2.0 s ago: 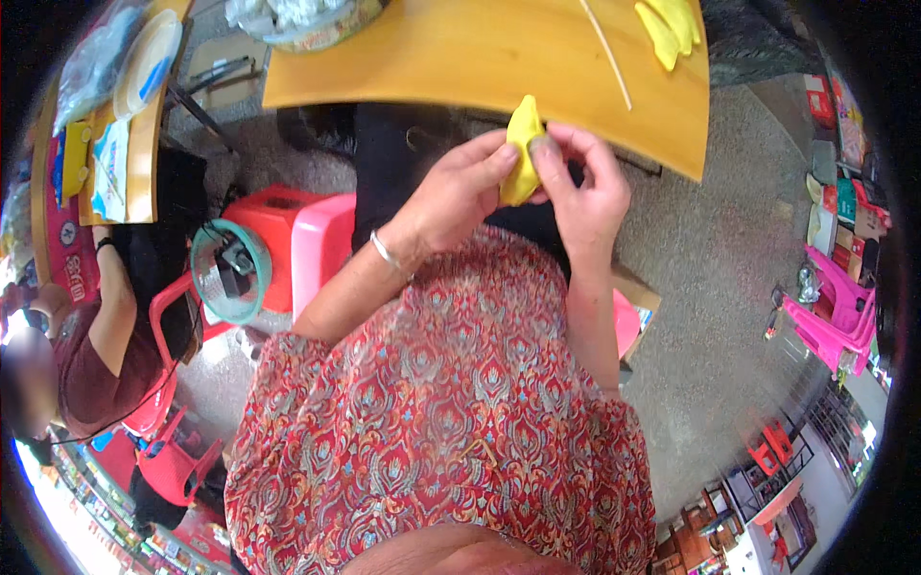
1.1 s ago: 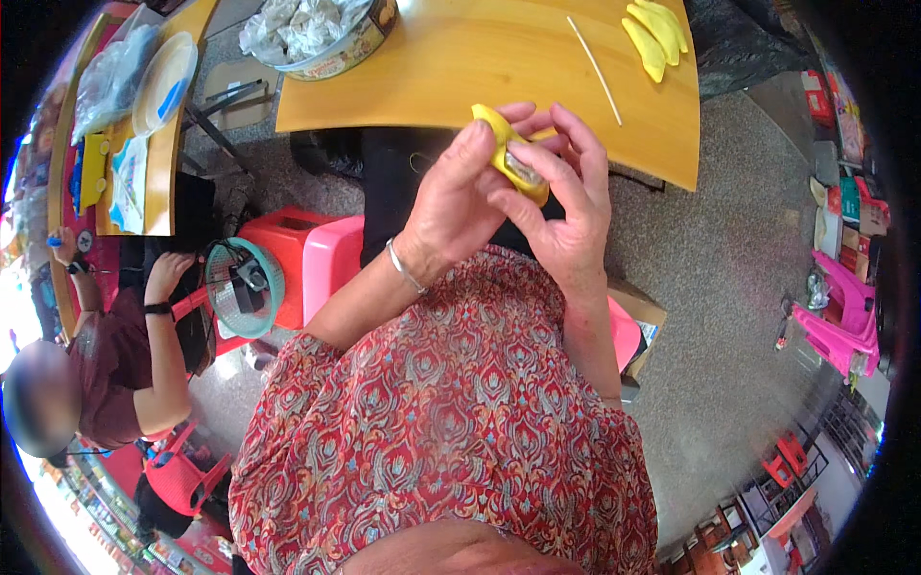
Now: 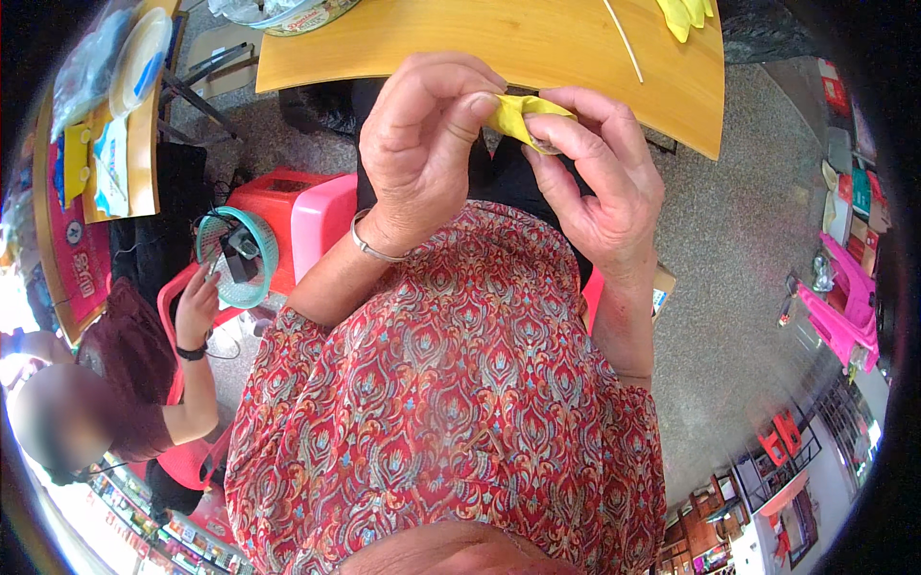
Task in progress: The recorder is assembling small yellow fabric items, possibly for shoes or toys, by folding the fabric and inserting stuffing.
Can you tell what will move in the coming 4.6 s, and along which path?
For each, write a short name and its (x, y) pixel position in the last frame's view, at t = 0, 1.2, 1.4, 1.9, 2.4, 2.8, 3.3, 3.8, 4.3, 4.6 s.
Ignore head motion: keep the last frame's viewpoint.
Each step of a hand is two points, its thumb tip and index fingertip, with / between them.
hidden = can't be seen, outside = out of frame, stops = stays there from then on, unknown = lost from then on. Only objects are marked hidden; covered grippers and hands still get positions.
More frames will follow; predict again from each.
yellow fabric banana-shaped pouch with stuffing: (524, 118) (579, 131) (572, 129) (562, 136) (558, 106) (550, 121) (550, 135) (537, 122) (515, 104) (502, 97)
left hand: (494, 98)/(490, 94) (558, 161)/(573, 135) (546, 152)/(557, 125) (544, 162)/(552, 133) (521, 134)/(519, 106) (527, 141)/(517, 122) (502, 109)/(521, 112) (510, 89)/(567, 114) (505, 96)/(538, 77) (501, 86)/(538, 71)
right hand: (534, 142)/(537, 119) (565, 159)/(614, 100) (565, 163)/(612, 110) (561, 168)/(605, 124) (586, 138)/(592, 94) (593, 128)/(590, 117) (606, 111)/(600, 97) (571, 101)/(586, 82) (540, 129)/(551, 110) (506, 160)/(527, 118)

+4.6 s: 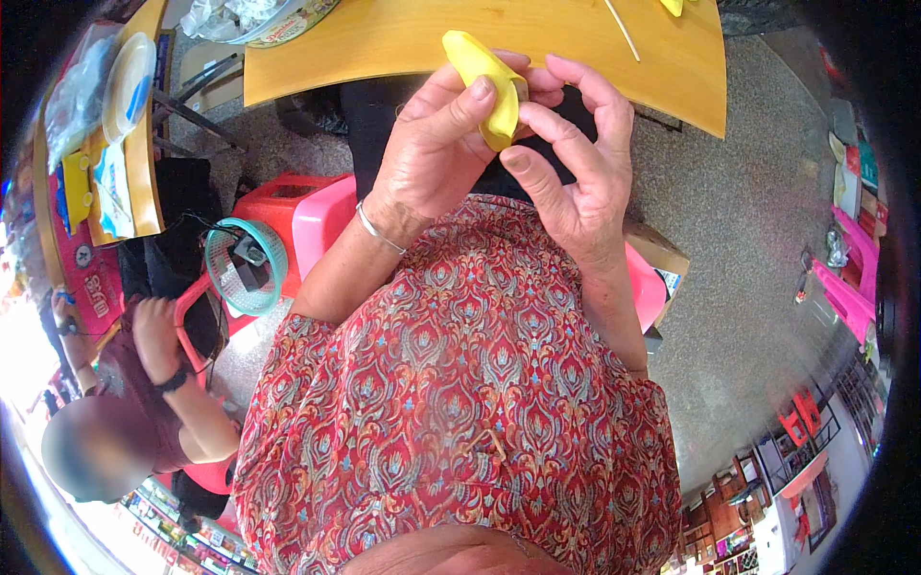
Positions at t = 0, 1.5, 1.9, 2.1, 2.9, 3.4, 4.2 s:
yellow fabric banana-shaped pouch with stuffing: (488, 89) (556, 65) (590, 57) (596, 58) (503, 75) (465, 72) (494, 85)
left hand: (484, 78)/(525, 58) (375, 42)/(411, 32) (400, 67)/(419, 59) (435, 81)/(454, 74) (445, 55)/(517, 11) (408, 50)/outside (490, 81)/(531, 15)
right hand: (499, 155)/(517, 109) (577, 92)/(585, 81) (607, 71)/(607, 72) (601, 67)/(603, 74) (510, 118)/(559, 51) (502, 119)/(532, 95) (517, 148)/(525, 72)

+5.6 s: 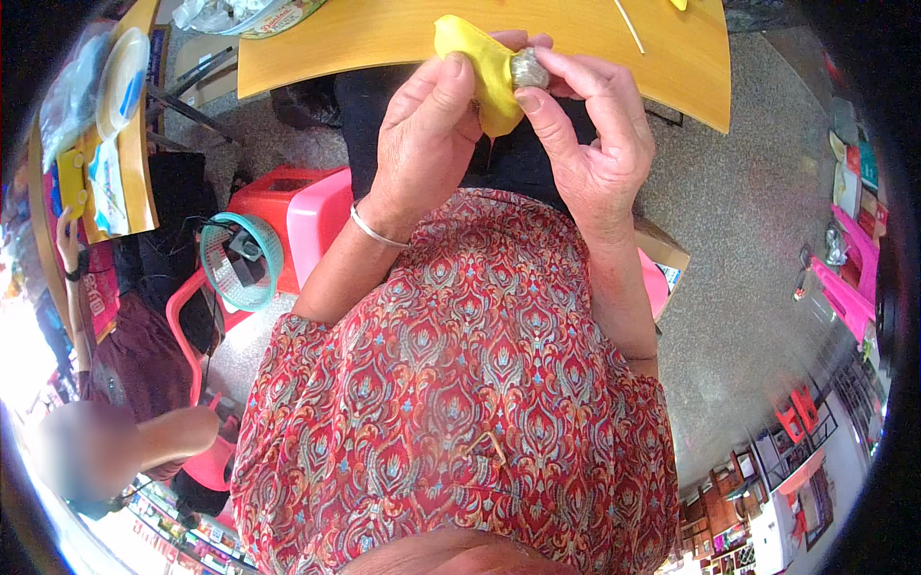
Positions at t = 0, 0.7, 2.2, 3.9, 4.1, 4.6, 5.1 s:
yellow fabric banana-shaped pouch with stuffing: (486, 75) (502, 95) (525, 114) (565, 153) (547, 139) (536, 125) (547, 135)
left hand: (449, 53)/(511, 37) (496, 87)/(532, 49) (515, 99)/(558, 78) (596, 175)/(596, 174) (541, 109)/(584, 131) (524, 88)/(588, 92) (544, 110)/(590, 111)
right hand: (519, 90)/(541, 61) (542, 115)/(516, 65) (559, 109)/(574, 67) (572, 153)/(580, 124) (572, 147)/(590, 99) (553, 175)/(567, 133) (566, 154)/(583, 116)

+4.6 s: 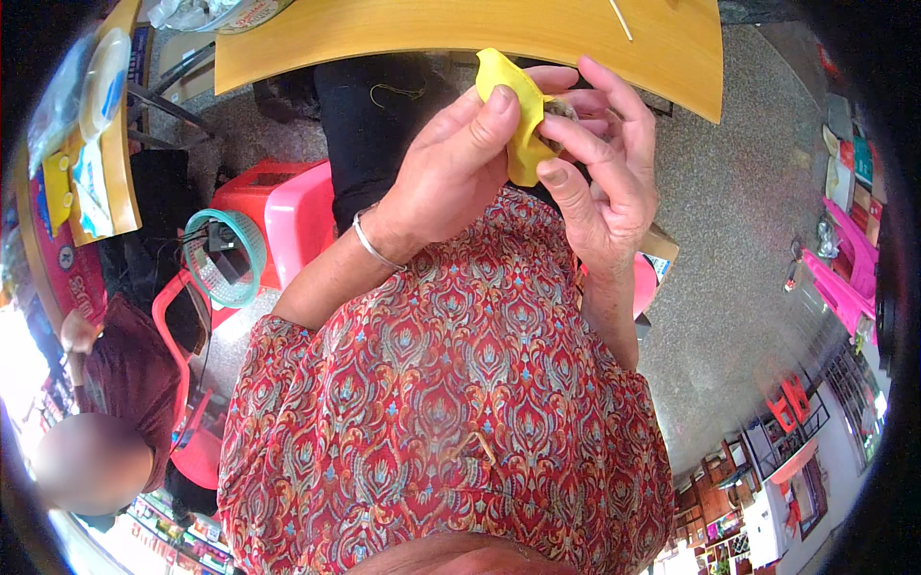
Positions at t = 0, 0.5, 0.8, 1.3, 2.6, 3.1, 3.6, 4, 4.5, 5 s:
yellow fabric banana-shaped pouch with stuffing: (517, 112) (529, 123) (506, 107) (530, 120) (542, 161) (544, 149) (520, 147) (500, 102) (513, 61) (512, 26)
left hand: (503, 74)/(573, 78) (525, 96)/(576, 98) (501, 79)/(564, 73) (553, 134)/(573, 101) (554, 196)/(554, 168) (560, 187)/(548, 161) (530, 119)/(570, 152) (451, 60)/(542, 76) (515, 70)/(553, 59) (468, 49)/outside
right hand: (535, 165)/(550, 121) (549, 143)/(567, 103) (529, 151)/(549, 112) (563, 151)/(549, 116) (599, 83)/(603, 80) (541, 89)/(540, 98) (586, 60)/(559, 66) (532, 131)/(555, 104) (533, 114)/(540, 88) (566, 64)/(606, 25)

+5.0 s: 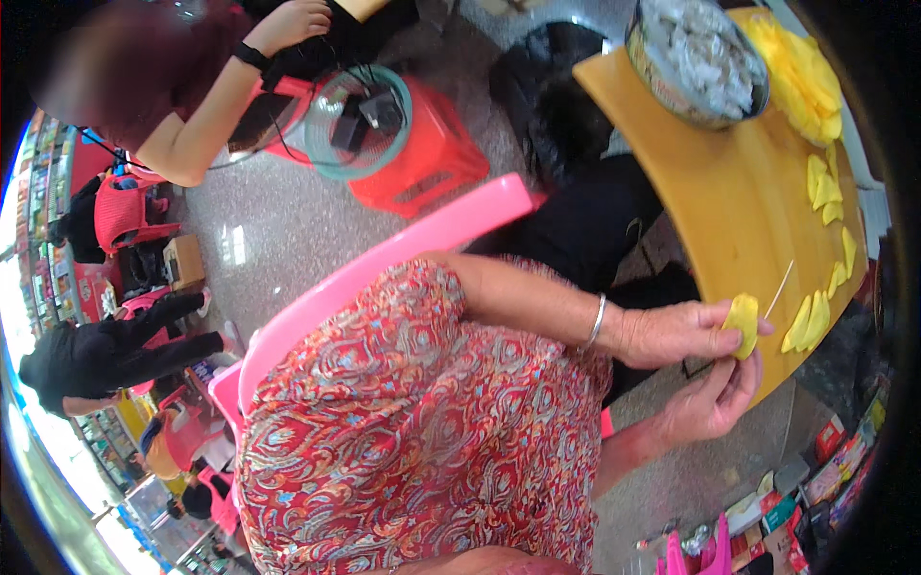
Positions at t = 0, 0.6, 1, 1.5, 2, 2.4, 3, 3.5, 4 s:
yellow fabric banana-shaped pouch with stuffing: (741, 325) (741, 342) (747, 343) (720, 357) (716, 353) (686, 341) (700, 334) (721, 296) (720, 308)
left hand: (742, 342)/(766, 336) (739, 345)/(755, 321) (735, 332)/(753, 316) (709, 355)/(734, 342) (702, 337)/(713, 334) (683, 321)/(687, 318) (707, 330)/(726, 322) (731, 282)/(739, 300) (719, 329)/(735, 306)
right hand: (731, 357)/(756, 357) (739, 358)/(755, 360) (740, 345)/(763, 345) (714, 378)/(735, 378) (699, 363)/(742, 353) (681, 359)/(705, 354) (685, 356)/(707, 354) (690, 328)/(718, 326) (699, 363)/(723, 323)

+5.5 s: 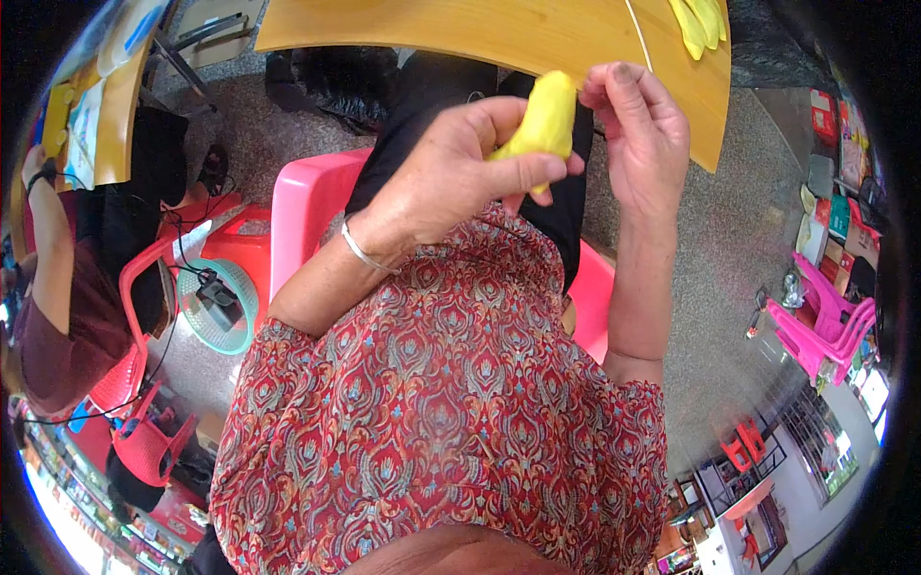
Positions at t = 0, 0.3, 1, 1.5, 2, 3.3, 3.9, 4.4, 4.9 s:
yellow fabric banana-shaped pouch with stuffing: (544, 126) (559, 130) (526, 96) (509, 83) (516, 81) (505, 74) (488, 74) (521, 77) (557, 81)
left hand: (567, 172)/(568, 141) (566, 152)/(571, 135) (469, 66)/(524, 105) (486, 84)/(499, 60) (490, 77)/(493, 54) (493, 59)/(521, 34) (487, 56)/(517, 34) (510, 56)/(543, 47) (552, 84)/(569, 27)
right hand: (618, 65)/(591, 66) (581, 75)/(561, 75) (543, 123)/(532, 76) (555, 96)/(541, 72) (557, 85)/(542, 64) (517, 114)/(542, 58) (505, 162)/(510, 95) (548, 108)/(549, 73) (561, 112)/(570, 76)

